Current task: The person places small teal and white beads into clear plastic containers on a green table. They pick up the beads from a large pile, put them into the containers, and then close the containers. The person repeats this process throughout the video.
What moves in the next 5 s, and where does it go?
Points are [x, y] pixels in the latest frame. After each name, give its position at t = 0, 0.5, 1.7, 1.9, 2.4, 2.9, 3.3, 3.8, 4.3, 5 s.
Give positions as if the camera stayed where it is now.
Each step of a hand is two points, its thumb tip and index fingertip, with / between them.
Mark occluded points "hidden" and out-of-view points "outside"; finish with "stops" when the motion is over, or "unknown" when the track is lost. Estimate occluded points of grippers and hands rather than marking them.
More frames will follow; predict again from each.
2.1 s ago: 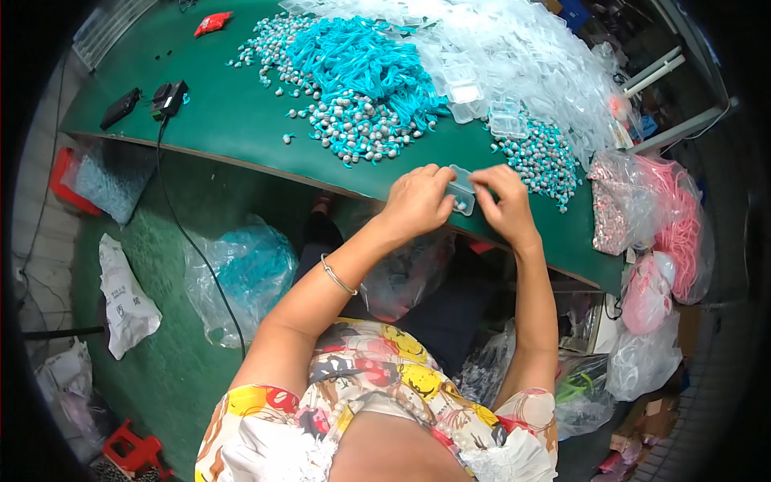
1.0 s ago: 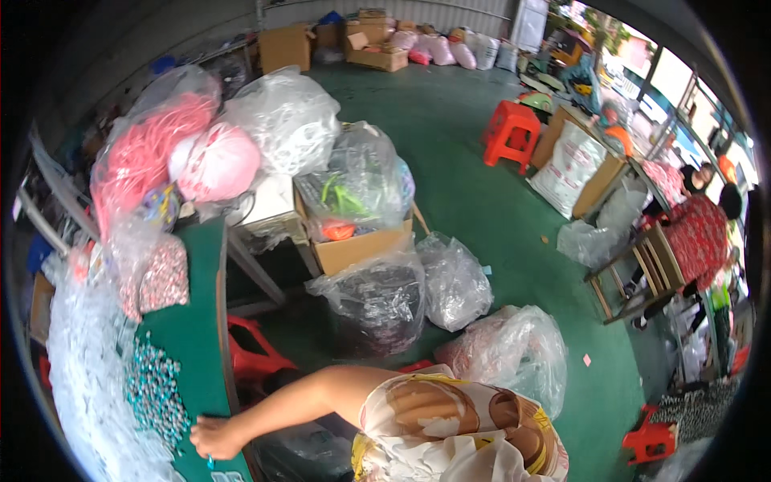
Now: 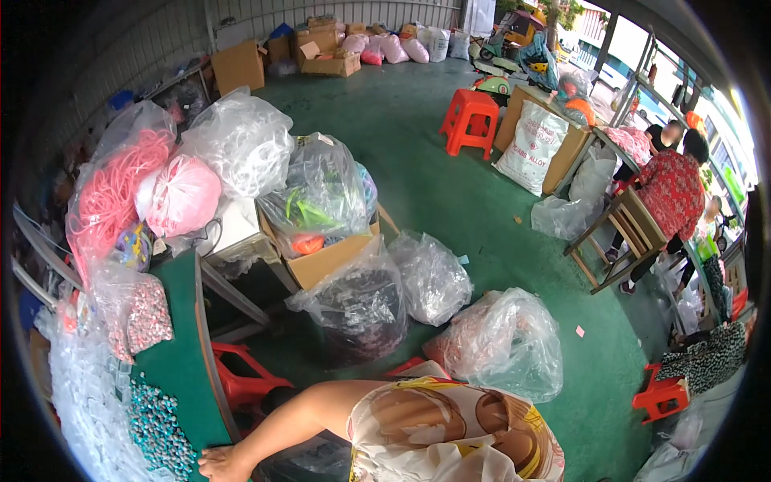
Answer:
right hand: outside/[219, 480] outside/[223, 475] [231, 476]/[227, 479] [234, 481]/outside outside outside outside outside outside outside

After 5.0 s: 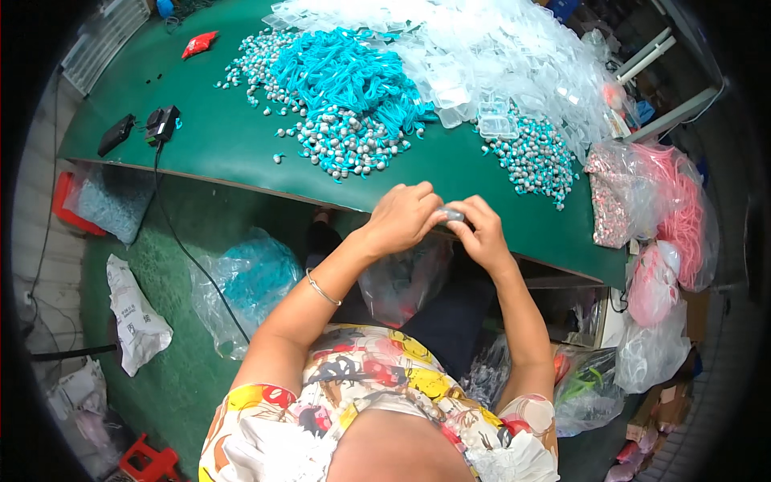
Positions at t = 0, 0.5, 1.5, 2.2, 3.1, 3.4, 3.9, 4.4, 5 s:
clear plastic hinged container: [451, 214] [456, 268] hidden hidden hidden hidden hidden hidden hidden
clear plastic hinged container: [498, 122] [491, 118] [446, 188] [446, 188] [447, 192] [446, 194] [437, 196] stops
teal cord bundle: hidden hidden hidden hidden hidden hidden hidden [419, 119] [444, 147]
left hand: [441, 217]/[437, 206] [453, 274]/[439, 265] [405, 143]/[407, 143] [419, 150]/[422, 145] [433, 202]/[434, 195] [433, 207]/[441, 182] [426, 221]/[428, 192] stops
right hand: [448, 224]/[450, 207] [494, 137]/[495, 109] [459, 174]/[457, 160] [484, 149]/[489, 142] [453, 203]/[453, 199] [454, 204]/[452, 195] [448, 208]/[446, 200] [409, 122]/[417, 110] [447, 157]/[449, 143]

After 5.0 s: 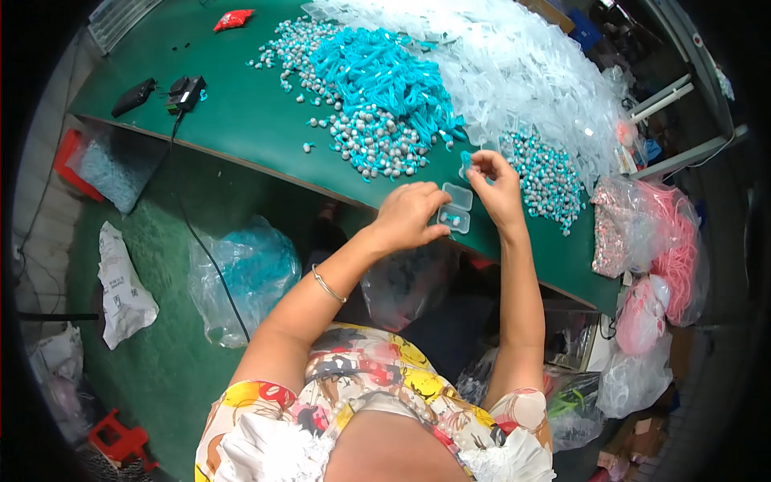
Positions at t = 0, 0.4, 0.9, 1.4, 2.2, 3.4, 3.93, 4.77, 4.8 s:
clear plastic hinged container: [455, 208] [450, 207] [452, 207] [451, 206] [456, 212] [451, 217] [456, 272] hidden hidden
clear plastic hinged container: [478, 174] [478, 174] [478, 174] [478, 174] [478, 174] [478, 174] [477, 174] [456, 191] [456, 191]
teal cord bundle: [466, 161] [449, 209] [452, 212] [451, 212] [453, 214] hidden hidden hidden hidden
left hand: [443, 232]/[446, 204] [440, 229]/[443, 199] [439, 231]/[440, 203] [440, 228]/[442, 198] [441, 229]/[453, 185] [444, 223]/[442, 208] [450, 275]/[444, 264] [420, 168]/[422, 165] [421, 170]/[423, 166]
right hand: [468, 172]/[471, 158] [460, 217]/[460, 207] [472, 216]/[471, 204] [477, 202]/[474, 189] [476, 224]/[477, 214] [451, 226]/[457, 211] [486, 193]/[483, 181] [486, 179]/[490, 174] [500, 175]/[505, 171]

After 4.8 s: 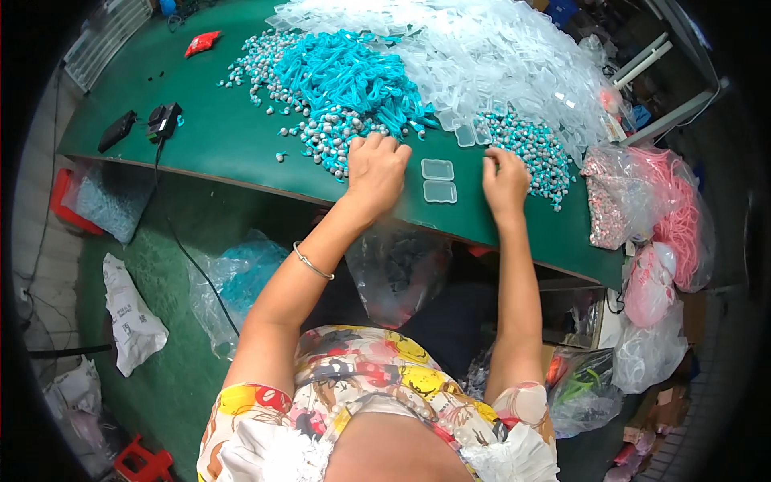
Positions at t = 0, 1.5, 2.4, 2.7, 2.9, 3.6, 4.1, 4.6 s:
clear plastic hinged container: [438, 181] [435, 176] [433, 186] [432, 188] [432, 189] [433, 188] [437, 191] [436, 198]
teal cord bundle: hidden hidden [449, 145] [437, 191] stops
left hand: [400, 164]/[401, 159] [434, 198]/[430, 184] [427, 211]/[427, 183] [424, 213]/[425, 184] [425, 213]/[424, 186] [426, 213]/[426, 184] [427, 215]/[427, 174] [427, 211]/[427, 184]
right hand: [484, 159]/[488, 155] [451, 196]/[445, 190] [459, 156]/[459, 149] [452, 196]/[453, 190] [449, 195]/[446, 191] [453, 199]/[450, 192] [446, 179]/[448, 167] [449, 206]/[444, 186]

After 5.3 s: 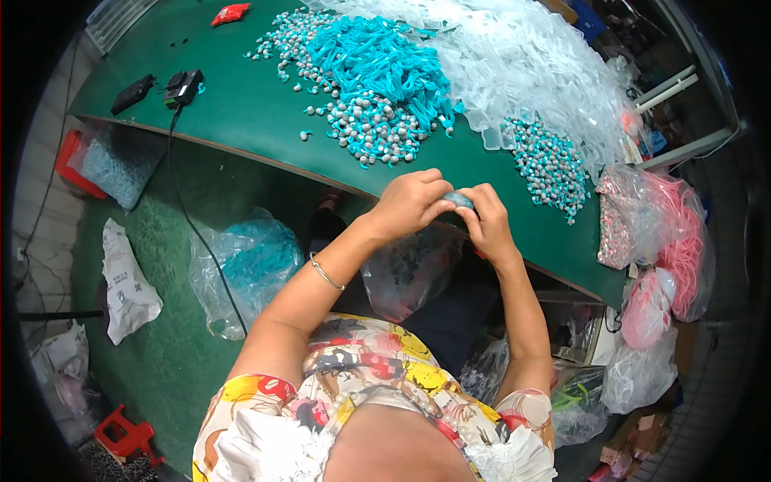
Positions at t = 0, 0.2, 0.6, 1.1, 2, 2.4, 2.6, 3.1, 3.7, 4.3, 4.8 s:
clear plastic hinged container: [458, 200] [451, 199] [460, 238] [452, 209] [452, 209] [462, 215] [457, 236] hidden hidden hidden hidden
clear plastic hinged container: [499, 137] [499, 137] [499, 137] [499, 137] [499, 137] [499, 137] [499, 137] [490, 140] [473, 175] [474, 178] [462, 180]
teal and white bead: hidden hidden hidden hidden hidden hidden hidden hidden hidden [505, 137] [467, 187]
left hand: [450, 204]/[449, 191] [445, 207]/[442, 194] [452, 252]/[452, 226] [445, 223]/[442, 198] [449, 218]/[446, 199] [456, 215]/[454, 206] [452, 244]/[450, 228] [427, 272]/[423, 265] [449, 133]/[450, 132] [447, 153]/[451, 152] [447, 184]/[446, 177]
right hand: [459, 207]/[460, 193] [458, 204]/[456, 195] [483, 153]/[493, 139] [462, 221]/[466, 198] [461, 219]/[467, 200] [465, 216]/[467, 207] [488, 186]/[483, 178] [475, 155]/[482, 153] [473, 199]/[481, 197] [501, 142]/[505, 137] [470, 187]/[473, 180]

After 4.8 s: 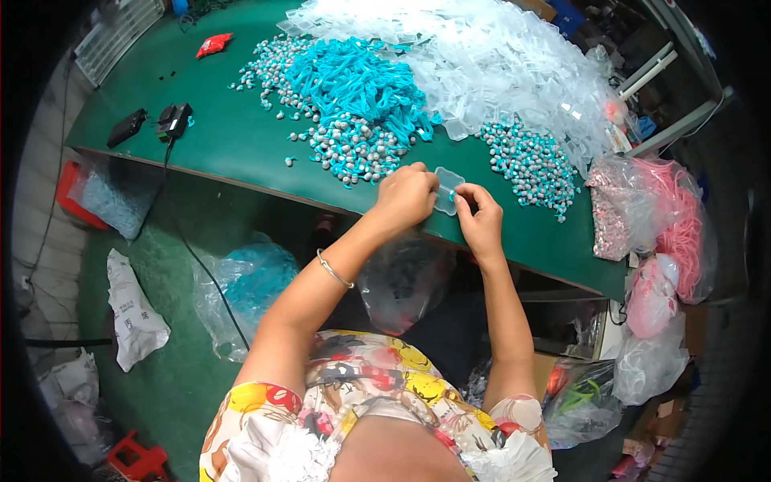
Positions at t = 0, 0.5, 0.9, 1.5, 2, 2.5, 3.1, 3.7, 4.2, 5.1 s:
clear plastic hinged container: [447, 190] [441, 189] [442, 191] [442, 193] [441, 192] [440, 193] [444, 198] [448, 207] hidden hidden
clear plastic hinged container: [455, 127] [455, 127] [455, 127] [455, 127] [455, 127] [455, 127] [455, 127] [455, 127] [463, 136] [445, 188]
teal cord bundle: hidden hidden hidden [452, 166] [442, 196] [437, 199] [441, 202] hidden hidden hidden
teal and white bead: [453, 196] [444, 205] [446, 204] [448, 205] [448, 207] [448, 210] [449, 213] hidden hidden hidden
left hand: [433, 196]/[431, 189] [435, 208]/[428, 199] [436, 214]/[433, 188] [437, 215]/[436, 189] [435, 217]/[431, 189] [436, 218]/[432, 190] [439, 217]/[435, 181] [438, 209]/[428, 206] [437, 237]/[434, 226] [404, 181]/[416, 171]
right hand: [456, 197]/[458, 189] [451, 205]/[456, 201] [437, 151]/[441, 143] [465, 176]/[464, 168] [460, 202]/[458, 196] [457, 202]/[451, 196] [459, 190]/[461, 177] [444, 210]/[443, 205] [468, 153]/[470, 147] [505, 175]/[506, 168]

